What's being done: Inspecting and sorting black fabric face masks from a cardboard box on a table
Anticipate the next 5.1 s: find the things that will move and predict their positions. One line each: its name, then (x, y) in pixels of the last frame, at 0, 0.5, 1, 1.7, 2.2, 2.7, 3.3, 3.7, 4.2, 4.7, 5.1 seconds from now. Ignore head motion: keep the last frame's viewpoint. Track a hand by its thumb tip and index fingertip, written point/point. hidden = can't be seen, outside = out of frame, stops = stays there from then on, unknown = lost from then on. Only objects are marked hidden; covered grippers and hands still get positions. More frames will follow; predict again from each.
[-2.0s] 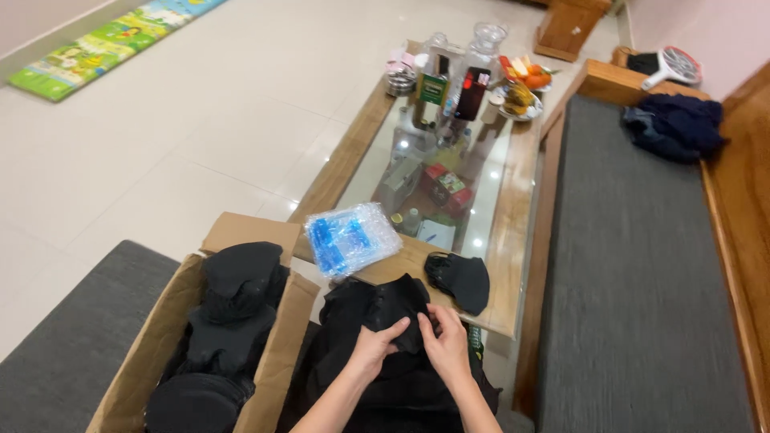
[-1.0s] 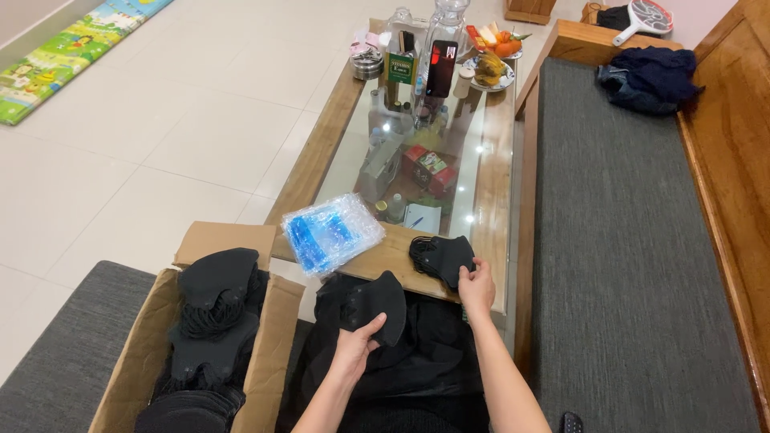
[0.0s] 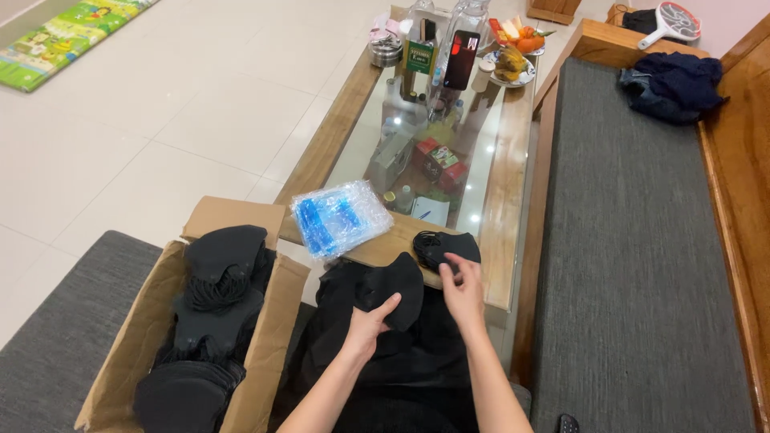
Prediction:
small bunch of black face masks: (390, 291) (387, 301) (392, 281) (373, 273) stops
black face mask: hidden hidden (399, 270) (449, 253) (447, 256) (450, 258) (450, 258) (450, 258) hidden hidden hidden
black face mask: hidden hidden hidden hidden hidden hidden hidden (383, 270) (448, 250) (449, 260) (449, 260)
left hand: (399, 296)/(389, 279) (399, 307)/(391, 288) (408, 288)/(388, 270) (386, 283)/(376, 268) (391, 284)/(373, 268) (387, 285)/(380, 267) (389, 287)/(382, 270) (387, 285)/(382, 270) (384, 282)/(373, 266) stops
right hand: (445, 267)/(446, 256) (412, 297)/(414, 287) (417, 286)/(416, 279) (462, 264)/(470, 261) (453, 270)/(462, 256) (432, 260)/(430, 253) (393, 264)/(395, 259) (394, 287)/(397, 283) (452, 265)/(456, 264) (444, 272)/(460, 246) (437, 276)/(446, 255)

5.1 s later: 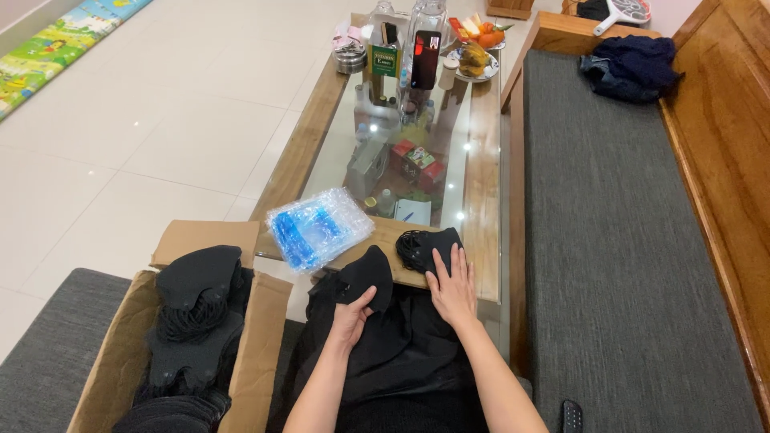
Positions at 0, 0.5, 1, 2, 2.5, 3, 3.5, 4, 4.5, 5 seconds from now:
black face mask: hidden hidden (369, 275) (437, 251) (437, 252) (441, 254) (441, 254) (441, 254) hidden hidden
black face mask: hidden hidden hidden hidden hidden hidden (363, 273) (377, 274) (438, 251) (440, 252)
right hand: (427, 272)/(434, 250) (392, 270)/(394, 250) (381, 276)/(383, 270) (453, 263)/(461, 256) (452, 265)/(460, 252) (378, 266)/(376, 247) (380, 289)/(381, 281) (399, 272)/(393, 265) (450, 265)/(462, 256) (433, 271)/(441, 246)

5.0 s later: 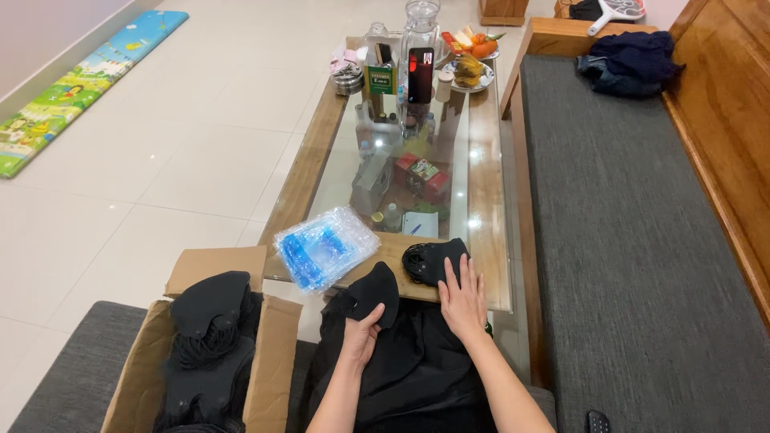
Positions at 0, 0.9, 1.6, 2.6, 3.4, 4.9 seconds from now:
black face mask: hidden hidden hidden (373, 292) (446, 261) (446, 269)
left hand: (381, 305)/(371, 288) (385, 304)/(380, 292) (385, 298)/(373, 288) (393, 297)/(382, 297) (386, 297)/(377, 286) (392, 290)/(380, 302)
right hand: (440, 283)/(447, 257) (443, 283)/(450, 257) (442, 282)/(448, 259) (391, 303)/(389, 294) (464, 270)/(472, 264) (383, 286)/(386, 277)

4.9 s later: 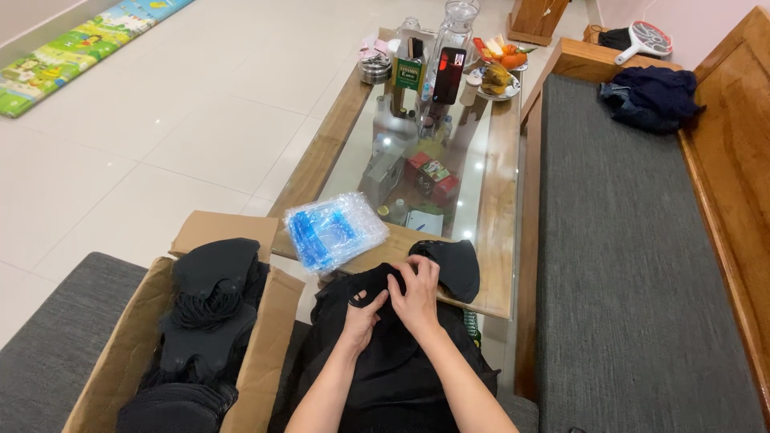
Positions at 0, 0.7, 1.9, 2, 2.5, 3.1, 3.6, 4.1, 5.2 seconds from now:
black face mask: hidden (387, 287) (454, 266) (454, 266) (454, 266) (454, 266) (454, 266) hidden hidden
black face mask: hidden hidden hidden hidden hidden hidden (376, 280) (448, 256) (449, 266)
left hand: (399, 280)/(385, 289) (388, 288)/(380, 276) (383, 289)/(375, 279) (385, 290)/(376, 279) (384, 284)/(377, 278) (392, 285)/(384, 286) (394, 288)/(383, 285) (386, 287)/(380, 282) (380, 292)/(379, 286)
right hand: (390, 275)/(393, 266) (415, 279)/(408, 272) (445, 285)/(451, 262) (444, 284)/(451, 262) (442, 286)/(450, 262) (398, 280)/(399, 264) (395, 293)/(396, 285) (453, 272)/(455, 269) (463, 280)/(469, 269)

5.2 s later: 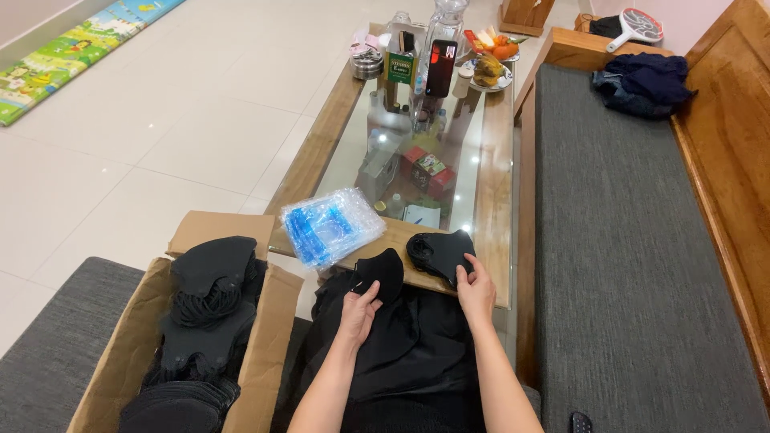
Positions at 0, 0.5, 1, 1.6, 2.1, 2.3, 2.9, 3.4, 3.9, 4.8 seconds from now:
stack of black face masks: (440, 256) (440, 256) (440, 256) (445, 256) (443, 251) (442, 258) (435, 257) (434, 258) (434, 260) (424, 269)
black face mask: (379, 274) (383, 275) (427, 244) (445, 256) hidden hidden hidden hidden hidden hidden
left hand: (379, 284)/(378, 278) (383, 286)/(372, 279) (385, 285)/(378, 272) (383, 284)/(380, 273) (421, 258)/(416, 221) (427, 270)/(430, 227) (435, 269)/(442, 231) (430, 270)/(444, 235) (430, 274)/(439, 234) (408, 257)/(418, 249)
right hand: (461, 268)/(466, 258) (402, 295)/(410, 284) (442, 260)/(446, 258) (447, 264)/(489, 254) (440, 265)/(455, 252) (432, 274)/(446, 249) (439, 272)/(451, 250) (440, 272)/(448, 250) (442, 274)/(448, 255) (429, 272)/(426, 260)

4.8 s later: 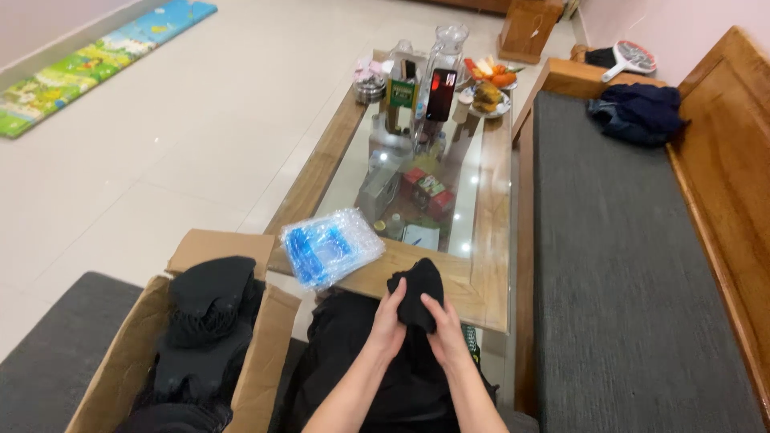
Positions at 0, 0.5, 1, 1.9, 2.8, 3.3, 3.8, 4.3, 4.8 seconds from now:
stack of black face masks: (417, 293) (430, 283) (442, 281) (443, 302) (451, 296) (441, 314) (428, 305) (427, 328) (420, 309)
clear plastic bag with blue strip: hidden (332, 246) (356, 256) (401, 270) (431, 271) (422, 291) (422, 304) (427, 329) (420, 312)
left hand: (402, 280)/(412, 272) (346, 275)/(347, 247) (376, 278)/(383, 264) (413, 291)/(411, 289) (440, 310)/(439, 308) (429, 312)/(425, 292) (434, 328)/(430, 309) (414, 329)/(413, 299) (413, 303)/(418, 299)
right hand: (423, 296)/(421, 284) (431, 281)/(436, 278) (446, 277)/(448, 280) (443, 304)/(453, 293) (446, 296)/(455, 286) (458, 299)/(455, 298) (445, 317)/(453, 290) (435, 336)/(442, 303) (423, 328)/(463, 288)

